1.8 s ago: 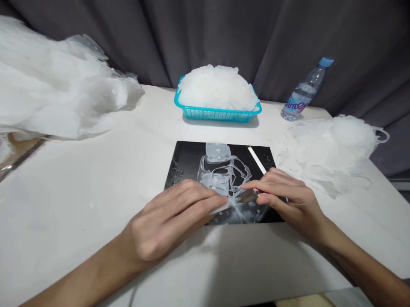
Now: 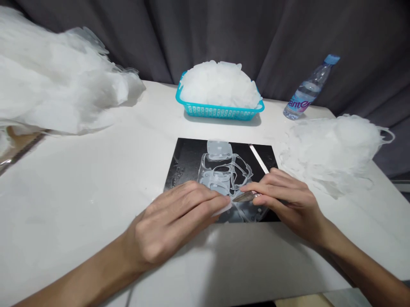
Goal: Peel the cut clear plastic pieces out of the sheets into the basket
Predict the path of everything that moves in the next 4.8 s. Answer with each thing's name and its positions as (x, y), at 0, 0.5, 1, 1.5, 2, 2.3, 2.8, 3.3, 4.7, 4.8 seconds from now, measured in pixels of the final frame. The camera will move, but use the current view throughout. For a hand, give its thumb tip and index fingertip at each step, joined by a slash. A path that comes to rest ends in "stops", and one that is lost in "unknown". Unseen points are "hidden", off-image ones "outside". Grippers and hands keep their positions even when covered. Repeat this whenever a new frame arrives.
pink-handled thread snips: (256, 196) (257, 195) (254, 197) (254, 196) (261, 186) (264, 166) (271, 146) (275, 147) (290, 145) (290, 145)
clear die-cut plastic sheet: (226, 177) (226, 176) (226, 176) (226, 176) (226, 176) (226, 177) (228, 177) (228, 177) (225, 185) (227, 186)
clear square plastic piece: (223, 207) (223, 207) (224, 209) (224, 208) (223, 207) (222, 206) (216, 194) (210, 201) hidden hidden
left hand: (211, 211)/(230, 205) (213, 211)/(230, 205) (207, 214)/(230, 207) (209, 212)/(229, 206) (213, 213)/(230, 205) (216, 210)/(229, 200) (218, 201)/(226, 194) (220, 186)/(224, 184) (215, 41)/(205, 33) (214, 50)/(212, 47)
right hand: (253, 197)/(242, 190) (255, 196)/(243, 189) (253, 199)/(240, 189) (253, 201)/(243, 191) (261, 188)/(250, 184) (265, 168)/(257, 161) (271, 150)/(268, 140) (268, 151)/(266, 145) (248, 186)/(241, 165) (250, 184)/(242, 163)

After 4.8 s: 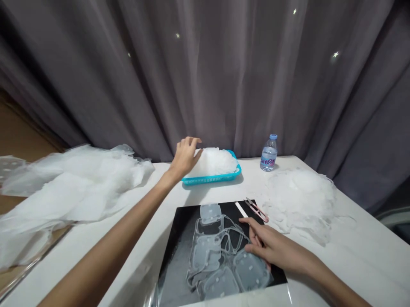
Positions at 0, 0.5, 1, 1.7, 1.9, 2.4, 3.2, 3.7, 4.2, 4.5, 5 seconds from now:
flat white craft tool: (243, 212) (243, 212) (243, 212) (243, 212) (259, 235) (260, 218) (265, 247) (265, 251) stops
clear die-cut plastic sheet: (225, 251) (224, 258) (219, 237) (217, 218) (217, 214) (221, 221) stops
clear square plastic piece: (252, 272) (252, 272) (242, 261) (241, 244) (239, 240) (238, 235) stops
left hand: (205, 151)/(204, 148) (216, 236)/(209, 219) (200, 197)/(201, 200) (237, 253)/(242, 241) (233, 244)/(240, 236) (237, 289)/(245, 253) (237, 294)/(249, 263) (237, 290)/(250, 257) (236, 297)/(250, 259) (238, 299)/(249, 259) (238, 303)/(249, 259)
right hand: (247, 246)/(238, 223) (246, 247)/(240, 225) (243, 238)/(238, 231) (250, 215)/(246, 206) (257, 219)/(248, 202) (261, 221)/(259, 213) (253, 256)/(247, 253) (254, 253)/(251, 255) (252, 256)/(249, 260) (252, 257)/(248, 261) (250, 258)/(247, 262)

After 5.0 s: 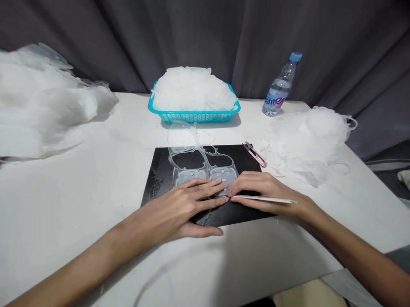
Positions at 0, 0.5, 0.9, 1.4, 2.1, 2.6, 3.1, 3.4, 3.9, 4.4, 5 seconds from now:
flat white craft tool: (264, 199) (269, 199) (267, 204) (266, 206) (272, 198) (267, 216) (273, 228) (277, 226) (289, 218) (259, 195) (270, 194)
clear die-cut plastic sheet: (203, 165) (203, 165) (203, 165) (203, 165) (203, 165) (203, 165) (203, 165) (200, 159) (196, 186) (203, 180) (207, 185)
clear square plastic piece: (223, 178) (223, 178) (223, 178) (223, 178) (223, 178) (223, 178) (223, 178) (224, 179) (219, 179) (221, 164) (223, 159)
left hand: (218, 236)/(233, 200) (217, 237)/(230, 199) (217, 245)/(231, 198) (218, 239)/(231, 199) (214, 246)/(233, 197) (214, 247)/(230, 199) (218, 212)/(221, 210) (216, 177)/(218, 165) (226, 172)/(210, 179) (224, 161)/(214, 161) (233, 172)/(222, 150)
right hand: (236, 200)/(231, 203) (239, 199)/(238, 202) (235, 201)/(233, 203) (236, 200)/(233, 204) (243, 200)/(241, 206) (236, 199)/(233, 202) (239, 198)/(230, 195) (243, 194)/(226, 191) (241, 193)/(227, 182) (232, 176)/(234, 176) (238, 169)/(241, 177)

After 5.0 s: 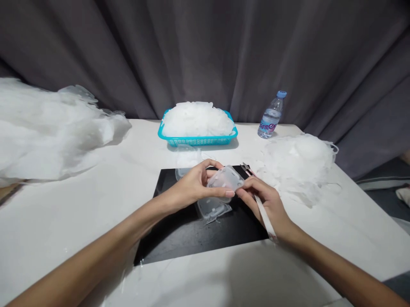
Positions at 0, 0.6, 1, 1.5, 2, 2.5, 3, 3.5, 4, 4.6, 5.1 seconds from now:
flat white craft tool: (265, 216) (264, 218) (251, 201) (276, 202) (273, 211) (265, 214) (268, 211) (263, 207) (259, 215) (255, 193) (249, 215)
clear die-cut plastic sheet: (210, 206) (214, 209) (211, 195) (217, 198) (215, 211) (213, 214) (213, 208) (217, 202) (215, 196) (222, 203) (220, 195)
clear square plastic piece: (225, 182) (226, 186) (225, 185) (224, 186) (225, 196) (226, 202) (224, 187) (220, 178) (222, 177) (228, 179) (223, 171)
left hand: (234, 194)/(224, 173) (237, 190)/(220, 175) (237, 186)/(223, 173) (238, 188)/(232, 183) (243, 199)/(236, 199) (244, 200)/(240, 207) (237, 179)/(231, 183) (234, 192)/(228, 177) (236, 191)/(227, 180) (244, 193)/(229, 180) (241, 177)/(226, 170)
right hand: (238, 191)/(241, 198) (241, 197)/(245, 203) (244, 189)/(246, 192) (242, 189)/(239, 189) (243, 192)/(243, 196) (242, 194)/(243, 199) (235, 199)/(240, 194) (233, 196)/(235, 198) (237, 193)/(238, 195) (231, 192)/(242, 187) (231, 192)/(235, 192)

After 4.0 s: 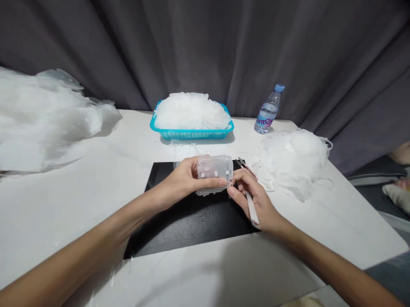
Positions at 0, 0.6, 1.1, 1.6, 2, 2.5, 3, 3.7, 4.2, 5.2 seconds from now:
flat white craft tool: (252, 209) (248, 188) (242, 209) (251, 203) (252, 199) (250, 208) (255, 198) (249, 213) (257, 200) (263, 196)
clear die-cut plastic sheet: (208, 191) (214, 197) (213, 189) (212, 190) (213, 193) (209, 198) (217, 198) (213, 195) (222, 192) (224, 190)
clear square plastic piece: (215, 171) (221, 174) (217, 165) (219, 168) (227, 180) (219, 167) (229, 171) (238, 169) (243, 192) (225, 205)
left hand: (229, 186)/(220, 175) (236, 187)/(222, 175) (234, 171)/(220, 164) (233, 177)/(225, 173) (237, 193)/(237, 189) (231, 172)/(224, 167) (236, 172)/(233, 173) (232, 182)/(229, 186) (228, 190)/(226, 198) (235, 188)/(240, 174)
right hand: (230, 188)/(231, 190) (225, 187)/(236, 181) (224, 186)/(228, 186) (227, 187)/(229, 191) (224, 196)/(234, 195) (224, 194)/(219, 192) (233, 180)/(235, 184) (240, 182)/(232, 175) (246, 177)/(245, 184) (245, 177)/(243, 183)

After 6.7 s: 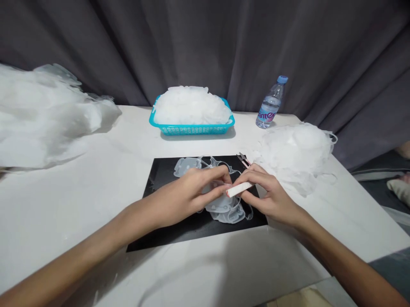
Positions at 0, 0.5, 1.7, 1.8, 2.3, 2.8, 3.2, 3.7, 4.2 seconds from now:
flat white craft tool: (240, 188) (251, 184) (232, 192) (239, 183) (243, 193) (228, 209) (229, 228) (243, 189) (238, 182)
clear die-cut plastic sheet: (224, 203) (227, 202) (223, 202) (224, 201) (226, 206) (226, 204) (224, 190) (222, 192) (225, 190)
clear square plastic piece: (219, 198) (223, 191) (204, 168) (207, 175) (216, 182) (211, 186) (197, 183) (190, 176) (194, 181)
left hand: (231, 190)/(230, 194) (231, 186)/(233, 188) (212, 154)/(208, 156) (215, 161)/(211, 163) (226, 170)/(220, 172) (222, 179)/(216, 178) (206, 165)/(200, 178) (197, 154)/(197, 166) (188, 141)/(200, 170)
right hand: (240, 189)/(235, 192) (243, 187)/(238, 192) (239, 193)/(237, 194) (243, 184)/(237, 181) (234, 188)/(235, 190) (224, 233)/(224, 201) (230, 218)/(233, 222) (239, 190)/(238, 191) (238, 179)/(238, 181)

